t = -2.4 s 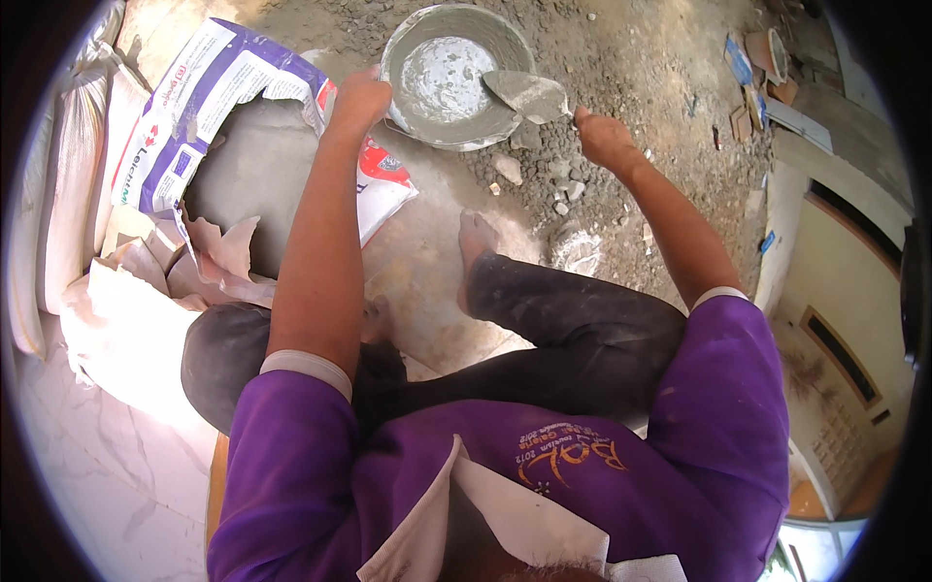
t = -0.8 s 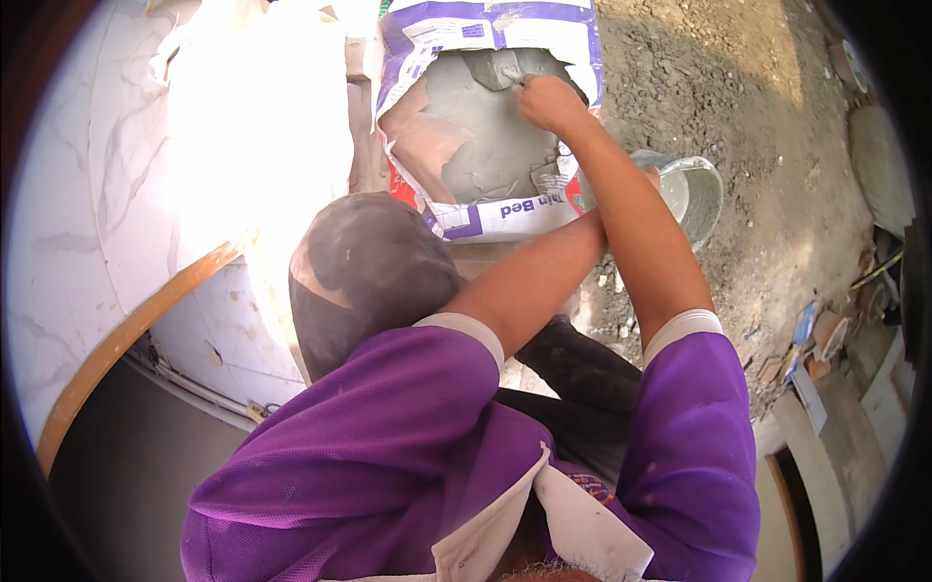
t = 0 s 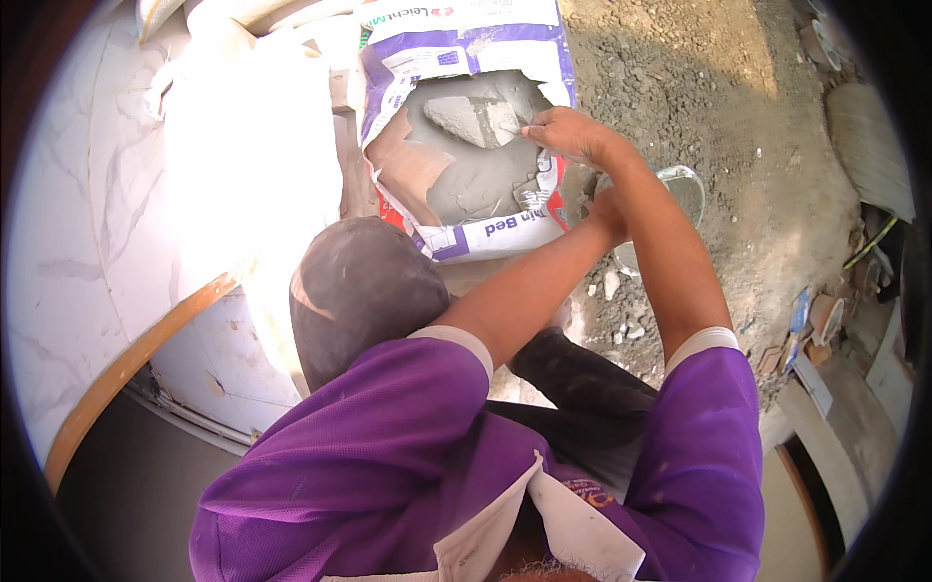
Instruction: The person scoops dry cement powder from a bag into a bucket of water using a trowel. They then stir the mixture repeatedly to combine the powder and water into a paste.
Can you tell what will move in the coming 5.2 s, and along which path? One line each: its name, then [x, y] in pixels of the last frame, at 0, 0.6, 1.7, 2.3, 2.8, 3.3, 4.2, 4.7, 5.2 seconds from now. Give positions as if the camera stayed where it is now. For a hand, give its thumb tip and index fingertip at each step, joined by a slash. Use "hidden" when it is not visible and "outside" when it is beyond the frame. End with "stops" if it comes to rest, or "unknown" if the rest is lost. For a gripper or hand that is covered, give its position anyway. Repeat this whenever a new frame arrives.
metal trowel with wooden handle: [484, 121] [682, 204] [679, 204] [677, 220] [681, 213] [638, 241] [689, 204] [645, 212] [658, 230]
cement-coated mixing bucket: [655, 215] [635, 208] [655, 214] stops
left hand: [655, 211]/[649, 196] [594, 186]/[594, 173] [625, 191]/[626, 179] [621, 187]/[621, 173] [622, 189]/[623, 173] [617, 190]/[618, 174] [627, 186]/[626, 174] [617, 188]/[617, 174] [616, 183]/[617, 172]
right hand: [525, 130]/[532, 136] [727, 249]/[718, 263] [692, 247]/[688, 245] [692, 261]/[691, 261] [681, 259]/[679, 254] [641, 250]/[640, 254] [692, 250]/[694, 249] [644, 215]/[638, 221] [667, 262]/[666, 266]

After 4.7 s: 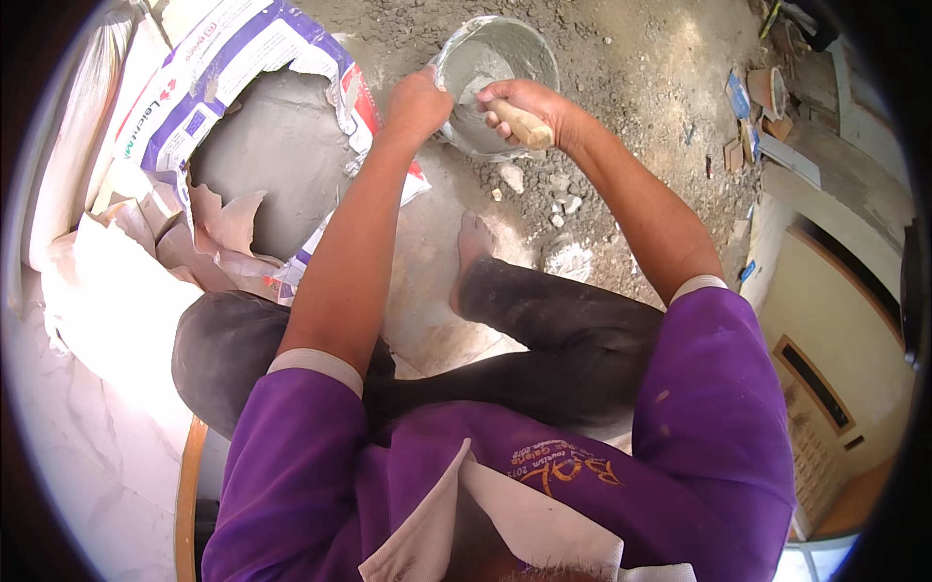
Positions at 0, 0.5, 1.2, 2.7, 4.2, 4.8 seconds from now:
metal trowel with wooden handle: [481, 96] [515, 101] [475, 91] [522, 55] [502, 84] [517, 133]
right hand: [481, 99]/[480, 109] [545, 127]/[548, 131] [518, 117]/[515, 116] [557, 87]/[555, 85] [554, 105]/[547, 103] [524, 155]/[529, 156]

